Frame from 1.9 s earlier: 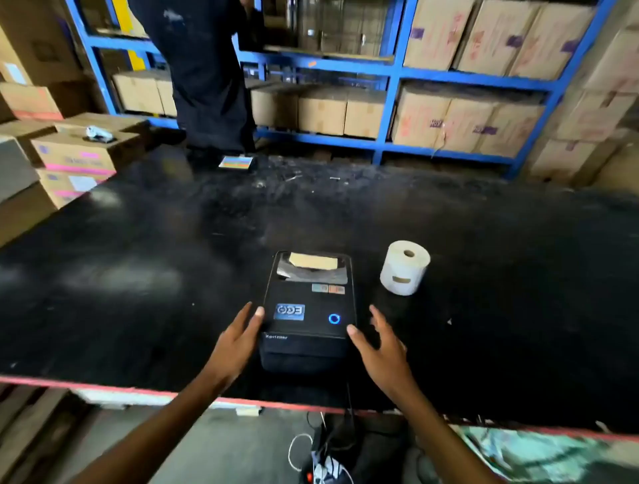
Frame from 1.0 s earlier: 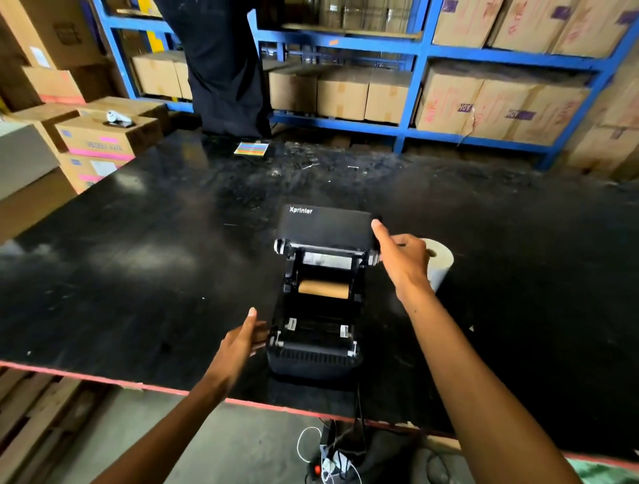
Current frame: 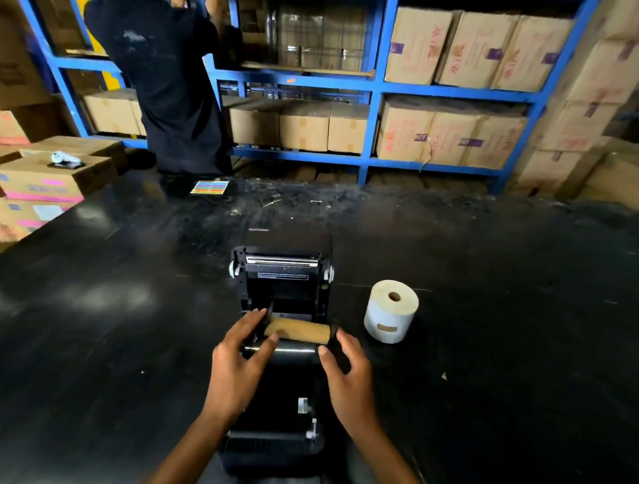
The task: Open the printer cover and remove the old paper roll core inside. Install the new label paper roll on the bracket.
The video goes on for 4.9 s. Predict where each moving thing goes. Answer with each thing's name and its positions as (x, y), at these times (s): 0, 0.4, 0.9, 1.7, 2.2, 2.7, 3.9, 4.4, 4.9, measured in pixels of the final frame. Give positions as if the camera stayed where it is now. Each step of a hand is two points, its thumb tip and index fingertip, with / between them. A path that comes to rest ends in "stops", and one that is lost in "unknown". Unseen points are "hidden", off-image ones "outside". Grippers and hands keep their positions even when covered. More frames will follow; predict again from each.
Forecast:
brown cardboard roll core: (299, 330) (442, 355) (476, 378) (444, 377) (463, 389) stops
white label paper roll: (390, 311) (390, 311) (390, 311) (390, 311) (391, 308) (408, 312) (439, 344) (420, 355) (395, 364)
black plastic spindle: (299, 331) (434, 359) (456, 383) (425, 420) (426, 418) (426, 418) (426, 418) (426, 418) (419, 425)
black plastic guide plate: (268, 321) (395, 338) (390, 365) (386, 368) (386, 368) hidden hidden hidden hidden
black plastic guide plate: (333, 335) (457, 363) (474, 383) (433, 406) (442, 417) (442, 417) (442, 417) (445, 416) (448, 416)
small strip of brown tape: (387, 327) (387, 327) (387, 327) (387, 327) (398, 318) (411, 307) (503, 401) (513, 401) (525, 401)
left hand: (275, 337)/(268, 311) (405, 351)/(403, 338) (414, 370)/(399, 357) (400, 382)/(395, 367) (369, 305)/(376, 314) (389, 302)/(398, 318) (432, 323)/(435, 335) (409, 338)/(412, 346) (382, 347)/(379, 352)
right hand: (321, 348)/(326, 327) (461, 368)/(465, 356) (488, 386)/(488, 374) (449, 394)/(448, 386) (385, 313)/(390, 294) (427, 291)/(423, 301) (482, 403)/(487, 401) (460, 393)/(466, 406) (440, 409)/(450, 406)

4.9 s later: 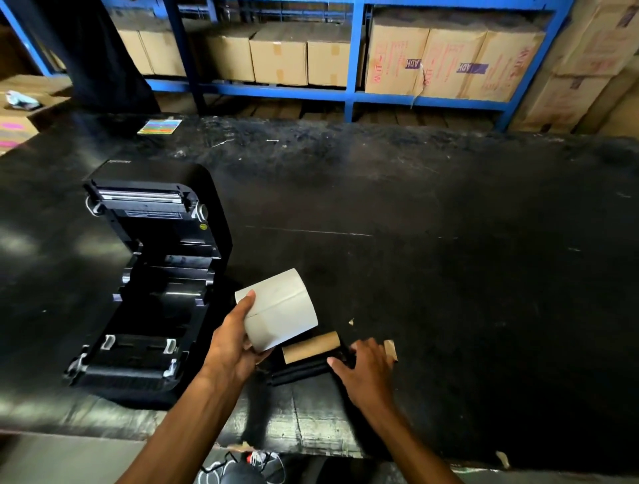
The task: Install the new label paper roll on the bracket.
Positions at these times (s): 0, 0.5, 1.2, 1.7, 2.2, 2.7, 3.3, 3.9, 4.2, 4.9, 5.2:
white label paper roll: (278, 309) (277, 315) (270, 304) (274, 302) (291, 307) (283, 301) (272, 305) (272, 294) (305, 263) (358, 255) (344, 268)
black plastic spindle: (310, 368) (313, 369) (365, 282) (338, 283) (324, 285) (305, 271) (299, 280) hidden hidden (327, 250) (311, 265)
black plastic guide plate: hidden hidden hidden hidden hidden hidden hidden hidden hidden (275, 309) (274, 288)
black plastic guide plate: (346, 361) (365, 356) (371, 350) (371, 357) (371, 362) (364, 349) (295, 272) (300, 268) hidden hidden hidden
left hand: (256, 292)/(261, 297) (256, 298)/(260, 303) (240, 290)/(253, 292) (245, 286)/(257, 289) (257, 296)/(273, 292) (247, 296)/(272, 293) (238, 294)/(265, 291) (238, 278)/(260, 276) (282, 240)/(285, 248) (276, 318)/(280, 300) (271, 304)/(266, 291)
right hand: (331, 354)/(347, 352) (353, 349)/(363, 334) (396, 284)/(403, 275) (368, 278)/(369, 260) (360, 364)/(372, 370) (363, 344)/(367, 356) (307, 284)/(297, 256) (304, 285)/(308, 247) (329, 247)/(324, 228) (387, 238)/(372, 241) (374, 250)/(357, 252)

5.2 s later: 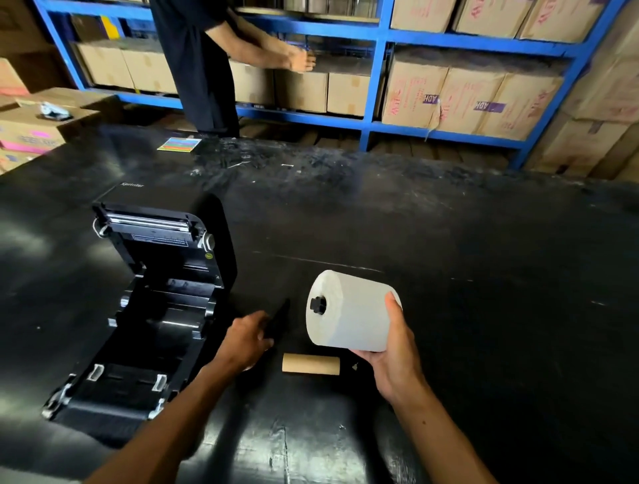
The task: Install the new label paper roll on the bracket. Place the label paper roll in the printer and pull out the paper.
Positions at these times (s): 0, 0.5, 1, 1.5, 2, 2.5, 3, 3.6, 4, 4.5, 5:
white label paper roll: (352, 311) (335, 312) (295, 319) (204, 338) (129, 330) (121, 305) (139, 320) (140, 319) (144, 322) (141, 322) (139, 326)
black plastic spindle: (318, 305) (291, 308) hidden hidden hidden hidden hidden hidden hidden hidden hidden
black plastic guide plate: (277, 322) (281, 303) (249, 316) (160, 331) hidden hidden hidden hidden hidden hidden hidden
left hand: (271, 340)/(268, 325) (292, 325)/(297, 296) (246, 349)/(250, 286) (144, 333)/(158, 307) (79, 308)/(110, 325) (89, 304)/(108, 296) (114, 325)/(123, 313) (111, 331)/(124, 309) (111, 337)/(123, 310) (108, 333)/(117, 325) (105, 355)/(100, 346)
right hand: (385, 296)/(367, 295) (362, 293)/(359, 285) (323, 302)/(337, 287) (240, 325)/(245, 316) (154, 316)/(180, 294) (129, 308)/(167, 279) (147, 336)/(182, 306) (144, 337)/(178, 309) (150, 347)/(184, 311) (160, 342)/(167, 360) (157, 362)/(143, 372)

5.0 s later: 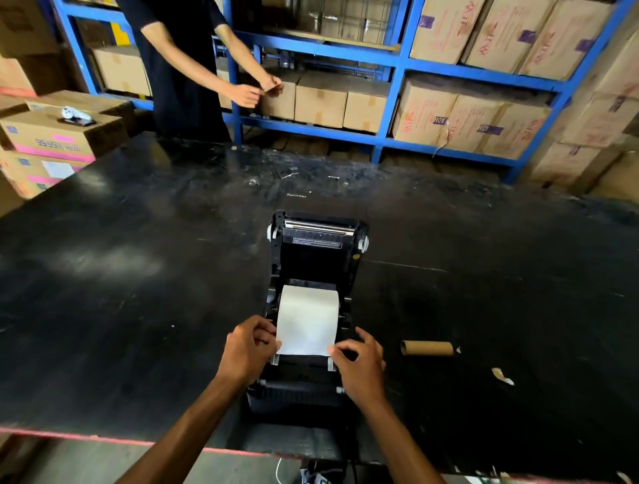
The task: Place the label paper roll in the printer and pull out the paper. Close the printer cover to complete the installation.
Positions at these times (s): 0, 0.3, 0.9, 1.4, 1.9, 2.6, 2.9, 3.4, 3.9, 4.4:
left hand: (278, 343)/(273, 335) (279, 342)/(272, 333) (286, 347)/(273, 335) (275, 345)/(269, 332) (273, 346)/(272, 336) (271, 345)/(266, 340) (269, 345)/(266, 342) (281, 404)/(286, 400) (273, 446)/(279, 452) (235, 352)/(245, 381)
right hand: (329, 347)/(330, 353) (329, 349)/(328, 351) (326, 352)/(329, 361) (328, 352)/(327, 359) (327, 350)/(328, 360) (328, 350)/(328, 359) (322, 396)/(329, 374) (324, 397)/(316, 393) (316, 454)/(314, 455) (338, 262)/(343, 242)

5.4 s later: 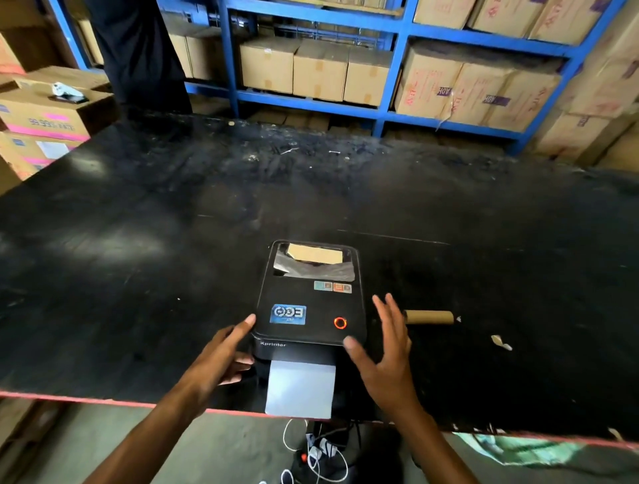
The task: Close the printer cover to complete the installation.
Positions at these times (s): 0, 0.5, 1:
right hand: (344, 340)/(371, 295) (355, 342)/(346, 334) (356, 340)/(348, 332)

